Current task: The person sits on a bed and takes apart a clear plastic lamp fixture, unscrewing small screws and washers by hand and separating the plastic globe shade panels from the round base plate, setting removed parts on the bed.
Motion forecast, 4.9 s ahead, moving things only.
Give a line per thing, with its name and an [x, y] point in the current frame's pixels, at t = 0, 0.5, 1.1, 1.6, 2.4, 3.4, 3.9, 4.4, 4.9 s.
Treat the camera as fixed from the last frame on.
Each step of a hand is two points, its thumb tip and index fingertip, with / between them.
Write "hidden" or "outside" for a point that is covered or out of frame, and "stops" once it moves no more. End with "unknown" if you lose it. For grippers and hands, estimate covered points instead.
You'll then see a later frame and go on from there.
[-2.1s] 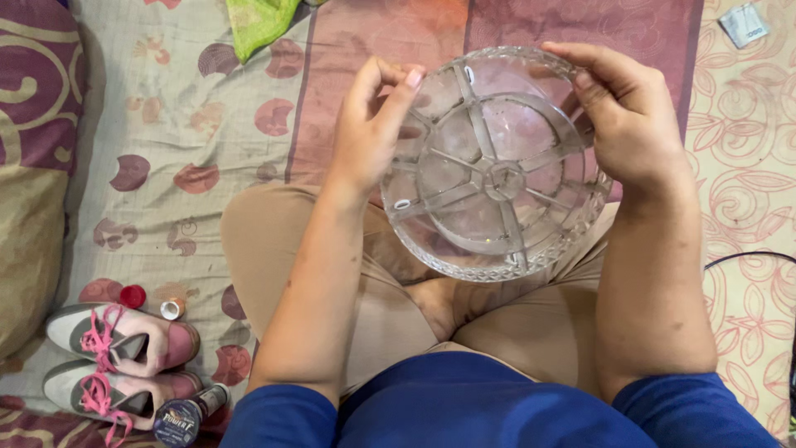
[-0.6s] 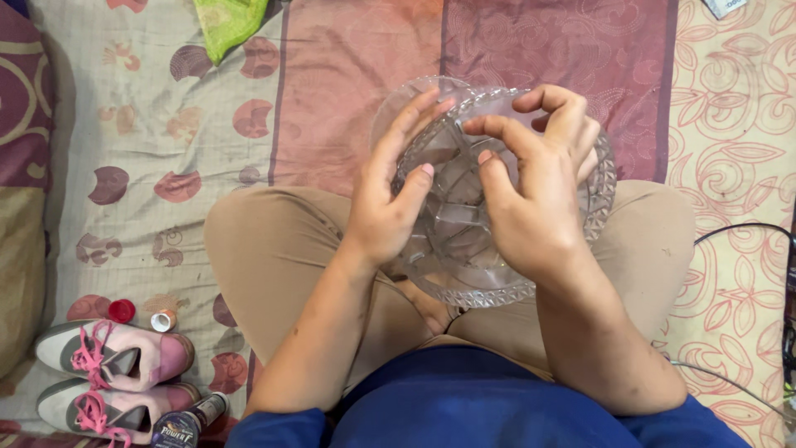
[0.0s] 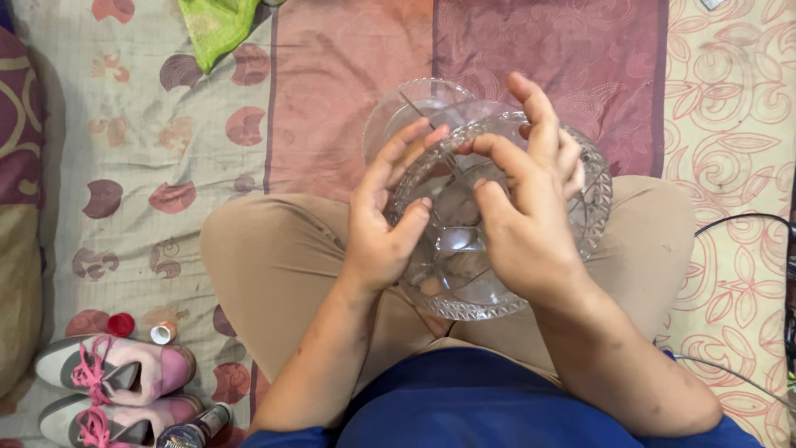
round clear ribbed base plate: [498, 218] [496, 212] [486, 202] [478, 206] [418, 194] [434, 160] [436, 181] [449, 180] [464, 202]
clear plastic shade with crossed panels: [448, 168] [446, 168] [444, 166] [444, 172] [418, 175] [430, 157] [428, 178] [424, 168] [424, 167]
left hand: [426, 202]/[420, 122] [427, 200]/[420, 118] [398, 184]/[384, 91] [395, 171]/[381, 79] [319, 168]/[328, 102] [331, 203]/[302, 153] [356, 102]/[366, 78] [363, 114]/[371, 86] [376, 161]/[376, 123]
right hand: [485, 189]/[464, 158] [485, 180]/[455, 150] [467, 188]/[430, 139] [455, 139]/[452, 122] [546, 9]/outside [544, 89]/[510, 68] [484, 80]/[471, 48] [419, 132]/[407, 101] [406, 183]/[411, 141]

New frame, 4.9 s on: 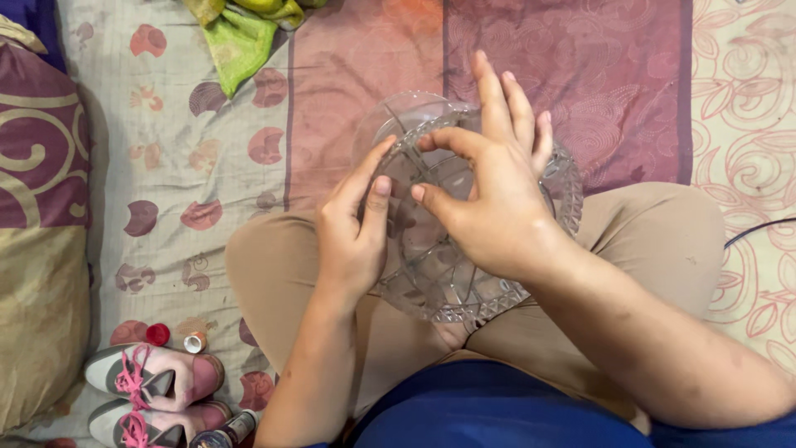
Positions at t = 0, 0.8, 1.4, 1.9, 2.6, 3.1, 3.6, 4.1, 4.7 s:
round clear ribbed base plate: [476, 214] [463, 205] [483, 224] [480, 220] [454, 212] [450, 210] [402, 183] [378, 177] [412, 175]
clear plastic shade with crossed panels: [435, 180] [433, 179] [432, 181] [433, 181] [430, 187] [428, 191] [403, 179] [386, 176] [414, 177]
small white washer: hidden hidden hidden hidden [398, 139] [476, 141] [517, 143] [543, 143] hidden
left hand: [387, 177]/[387, 140] [371, 161]/[376, 129] [395, 193]/[393, 157] [391, 195]/[389, 158] [354, 172]/[363, 141] [352, 167]/[358, 139] [293, 145]/[305, 124] [272, 138]/[291, 123] [298, 164]/[304, 142]
right hand: [418, 197]/[422, 156] [405, 178]/[402, 130] [421, 213]/[428, 171] [422, 206]/[417, 168] [416, 157]/[405, 137] [392, 129]/[396, 118] [545, 57]/[548, 55] [540, 139]/[559, 141] [514, 113]/[474, 109]

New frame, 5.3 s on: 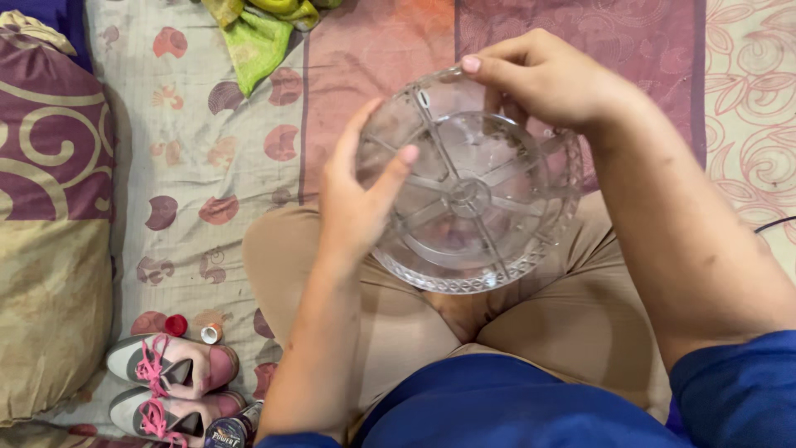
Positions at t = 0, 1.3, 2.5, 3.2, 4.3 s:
round clear ribbed base plate: [468, 187] [485, 220] [461, 208] [458, 208] [406, 137]
clear plastic shade with crossed panels: [460, 184] [452, 182] [444, 185] [442, 185] [411, 141]
left hand: [401, 160]/[363, 112] [434, 223]/[391, 160] [408, 205]/[369, 144] [410, 200]/[368, 139] [338, 171]/[295, 157]
right hand: [472, 62]/[480, 83] [435, 204]/[434, 166] [445, 139]/[435, 129] [411, 149]/[420, 144] [539, 90]/[514, 79]

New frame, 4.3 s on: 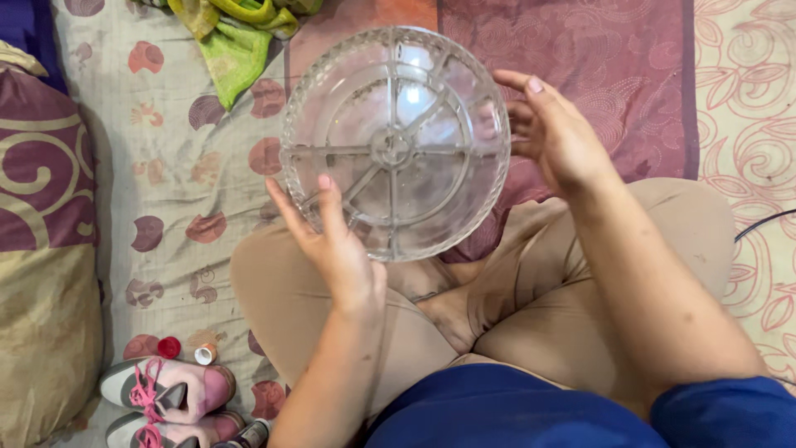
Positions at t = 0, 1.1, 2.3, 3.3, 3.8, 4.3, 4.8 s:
round clear ribbed base plate: [393, 146] [481, 205] [478, 223] [481, 235] [460, 223] stops
clear plastic shade with crossed panels: [398, 149] [441, 192] [438, 198] [436, 195] [431, 196] [434, 199] [437, 201]
left hand: [325, 185]/[280, 171] [438, 202]/[392, 133] [433, 234]/[391, 160] [436, 256]/[394, 178] [408, 233]/[365, 161] [408, 227]/[368, 155] [408, 222]/[368, 149]
right hand: [527, 91]/[501, 79] [441, 166]/[442, 132] [436, 199]/[428, 160] [431, 213]/[434, 190] [407, 195]/[402, 167] [424, 156]/[428, 142] [424, 152]/[426, 153]

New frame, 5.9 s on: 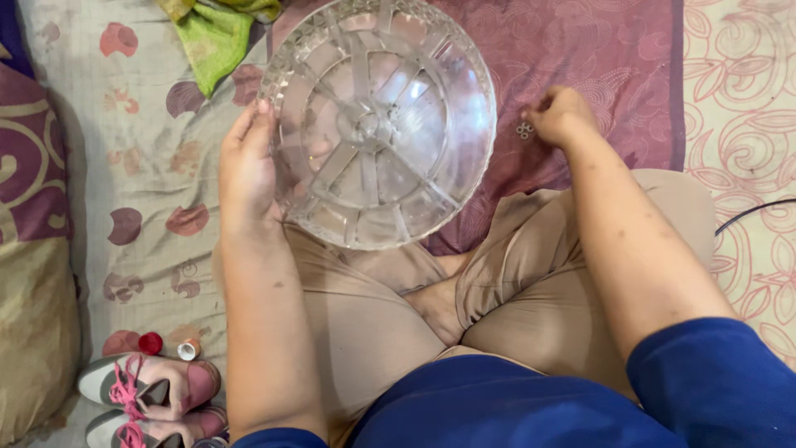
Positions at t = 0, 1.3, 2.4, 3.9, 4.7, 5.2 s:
round clear ribbed base plate: [376, 124] [244, 111] [275, 134] stops
clear plastic shade with crossed panels: [377, 131] [399, 142] [391, 132] [394, 148] [395, 169] [398, 171]
left hand: [262, 103]/[287, 103] [213, 165]/[226, 153] [333, 131]/[312, 94] [430, 88]/[393, 47] [412, 119]/[384, 68] [430, 125]/[393, 71]
right hand: [519, 114]/[533, 112] [472, 118]/[470, 88] [460, 187]/[454, 169] [445, 146]/[428, 100] [437, 170]/[415, 116] [450, 164]/[435, 125]

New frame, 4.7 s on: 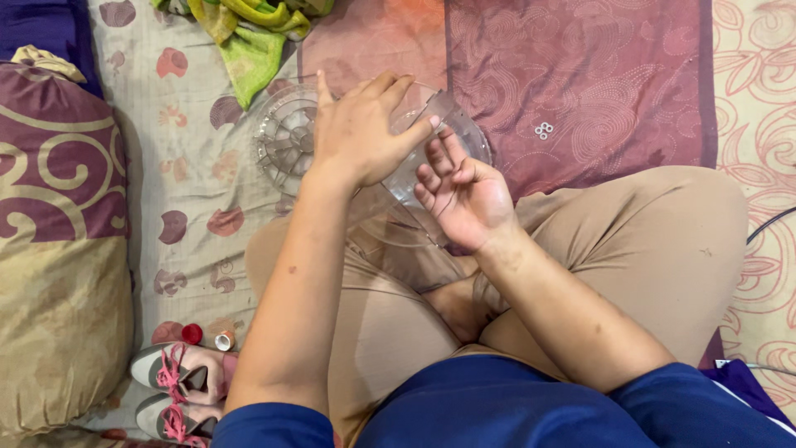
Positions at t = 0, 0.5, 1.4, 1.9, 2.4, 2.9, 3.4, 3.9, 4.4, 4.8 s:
left hand: [432, 123]/[406, 76] [449, 128]/[414, 79] [461, 122]/[421, 78] [470, 116]/[426, 76] [470, 127]/[428, 84] [472, 124]/[428, 84] [468, 122]/[421, 83] [472, 132]/[425, 86] [467, 102]/[420, 72] [460, 96]/[412, 68]
right hand: [457, 173]/[436, 121] [469, 166]/[454, 128] [485, 154]/[464, 118] [474, 146]/[462, 126] [472, 133]/[460, 137] [474, 138]/[464, 138] [479, 143]/[465, 149] [528, 95]/[524, 94] [465, 135]/[470, 128] [482, 137]/[483, 135]

